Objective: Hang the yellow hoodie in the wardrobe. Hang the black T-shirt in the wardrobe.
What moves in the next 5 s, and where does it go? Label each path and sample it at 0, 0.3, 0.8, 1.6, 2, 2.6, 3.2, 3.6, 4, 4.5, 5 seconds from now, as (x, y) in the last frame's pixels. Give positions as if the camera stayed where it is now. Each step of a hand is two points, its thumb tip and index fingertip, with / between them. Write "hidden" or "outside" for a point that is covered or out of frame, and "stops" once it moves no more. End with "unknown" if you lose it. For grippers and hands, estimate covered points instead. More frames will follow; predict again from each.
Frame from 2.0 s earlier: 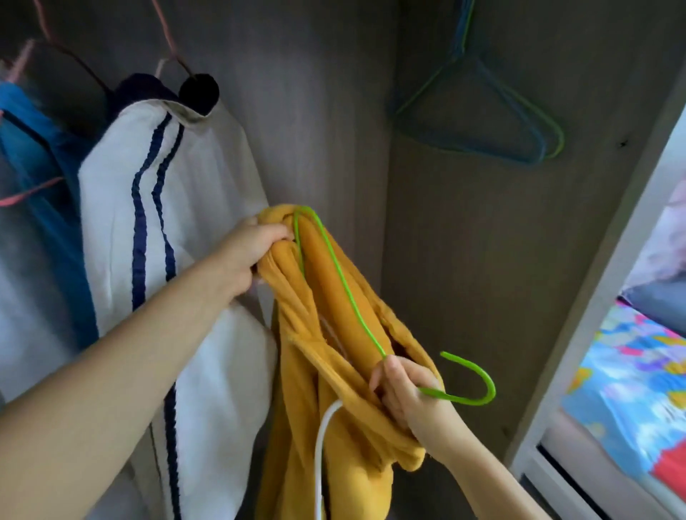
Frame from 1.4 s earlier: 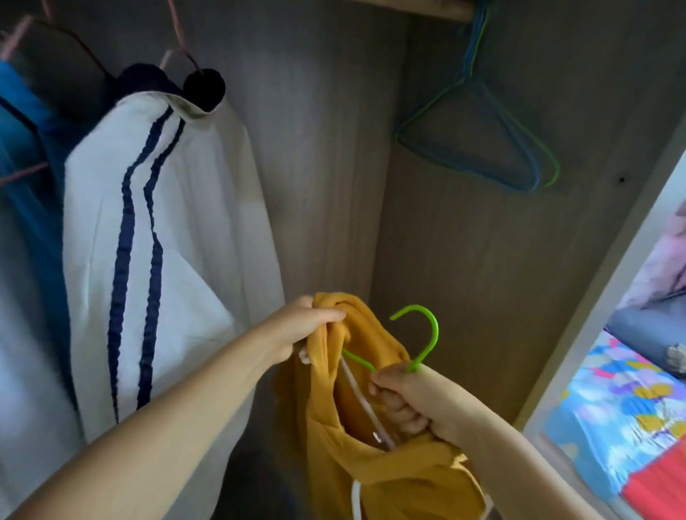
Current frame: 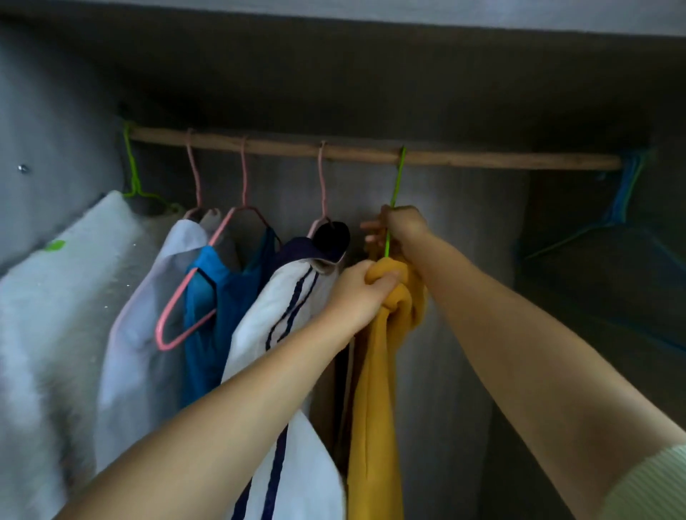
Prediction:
yellow hoodie: (377, 375) (376, 432) outside stops
left hand: (396, 268)/(395, 276) (395, 284)/(379, 256) outside unknown
right hand: (382, 211)/(374, 221) (440, 249)/(442, 236) outside unknown

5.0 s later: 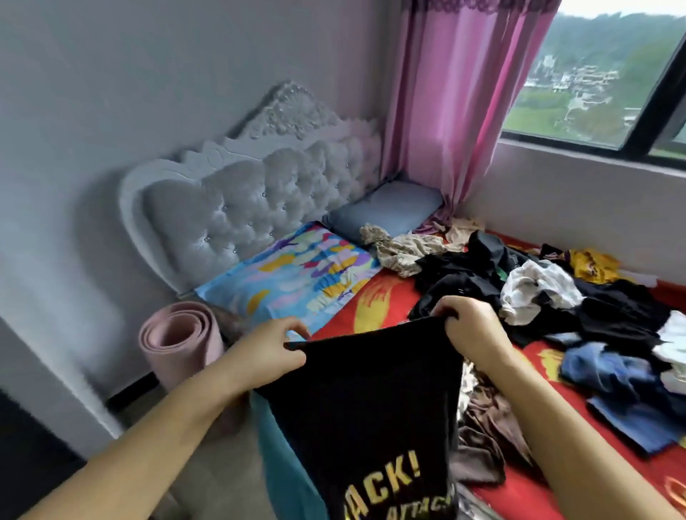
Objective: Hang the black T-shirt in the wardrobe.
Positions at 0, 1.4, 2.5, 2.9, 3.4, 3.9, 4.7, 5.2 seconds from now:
black and teal printed T-shirt: (370, 429) hidden outside outside outside outside hidden outside
right hand: (450, 325)/(431, 319) outside outside outside outside outside outside outside

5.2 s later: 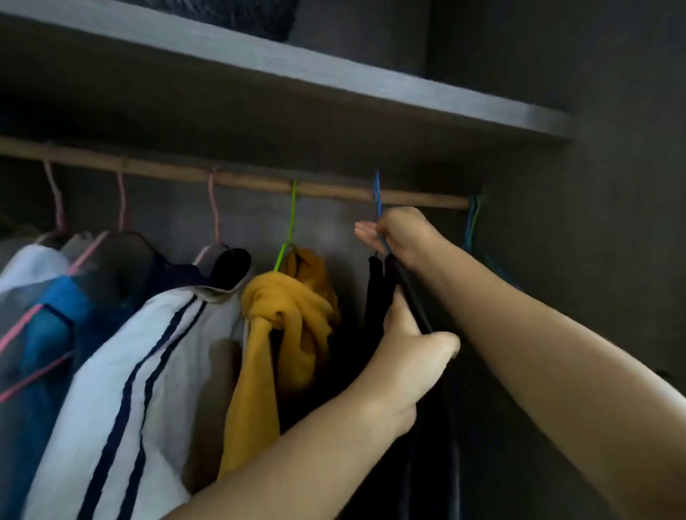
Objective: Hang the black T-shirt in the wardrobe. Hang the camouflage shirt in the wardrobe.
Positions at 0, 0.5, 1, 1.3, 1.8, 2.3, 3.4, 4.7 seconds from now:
black and teal printed T-shirt: (413, 440) (366, 434) (332, 378) stops
blue wire hanger: (382, 236) (353, 247) (346, 242) stops
right hand: (371, 230)/(365, 219) (348, 262)/(346, 245) (467, 444)/(460, 398) outside unknown

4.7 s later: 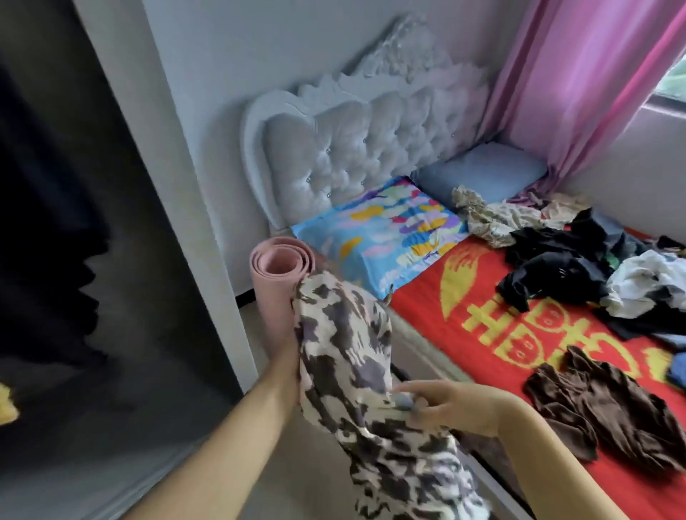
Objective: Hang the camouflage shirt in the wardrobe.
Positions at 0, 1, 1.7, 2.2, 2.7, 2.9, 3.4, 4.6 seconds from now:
camouflage shirt: (370, 402) (60, 458) (83, 369) outside outside outside outside outside
blue wire hanger: outside outside outside outside outside outside outside (78, 91)
left hand: (316, 328)/(331, 343) (83, 346)/(125, 395) outside outside outside outside outside outside
right hand: (400, 409)/(381, 383) (78, 366)/(74, 367) (67, 192)/(42, 199) (62, 101)/(61, 115) outside outside outside (10, 27)/outside

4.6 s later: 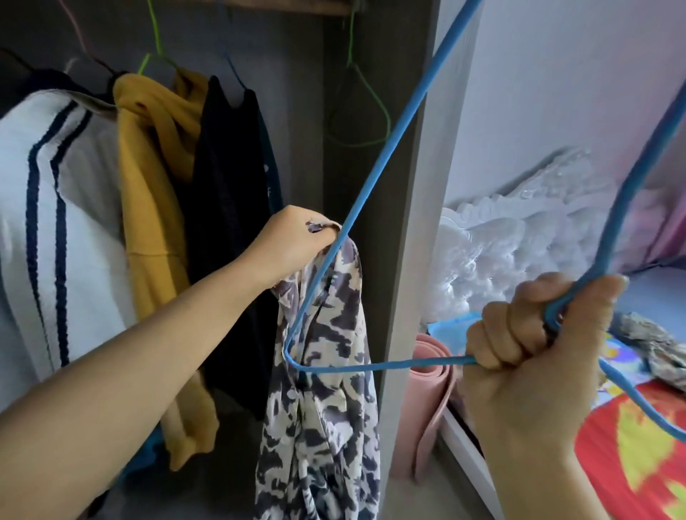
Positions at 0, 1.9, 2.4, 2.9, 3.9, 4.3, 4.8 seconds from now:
camouflage shirt: (319, 386) (275, 355) (305, 364) (303, 351) (414, 404) (346, 404) (356, 400)
blue wire hanger: (514, 268) (344, 261) (307, 263) (345, 251) (415, 305) (386, 315) (371, 303)
left hand: (335, 229)/(341, 248) (287, 214)/(301, 231) (267, 234)/(273, 244) (296, 201)/(306, 222) (362, 318)/(366, 298) (334, 302)/(324, 307) (314, 320)/(300, 321)
right hand: (598, 268)/(535, 307) (396, 291)/(369, 320) (370, 286)/(353, 317) (399, 291)/(372, 324) (375, 302)/(386, 325) (462, 420)/(474, 421) (431, 333)/(431, 340)

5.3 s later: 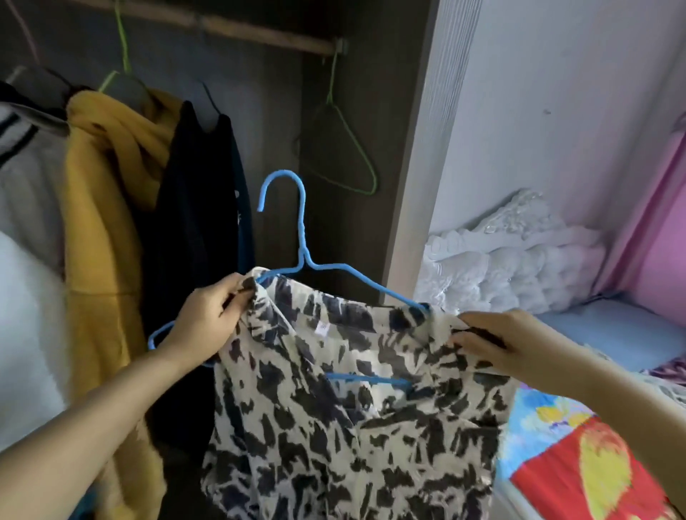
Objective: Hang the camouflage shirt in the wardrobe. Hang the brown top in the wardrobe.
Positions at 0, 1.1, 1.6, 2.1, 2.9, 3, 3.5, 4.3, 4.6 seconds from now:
camouflage shirt: (359, 413) (383, 324) (415, 291) (335, 212) (265, 233) (256, 257) (339, 387) hidden hidden
blue wire hanger: (308, 273) (329, 176) (353, 157) (252, 60) (223, 75) (223, 75) hidden hidden hidden
left hand: (248, 293)/(256, 296) (286, 196)/(284, 215) (308, 217)/(302, 222) (233, 198)/(224, 190) (225, 177)/(229, 158) (245, 173)/(249, 149) (613, 441)/(612, 420) outside outside

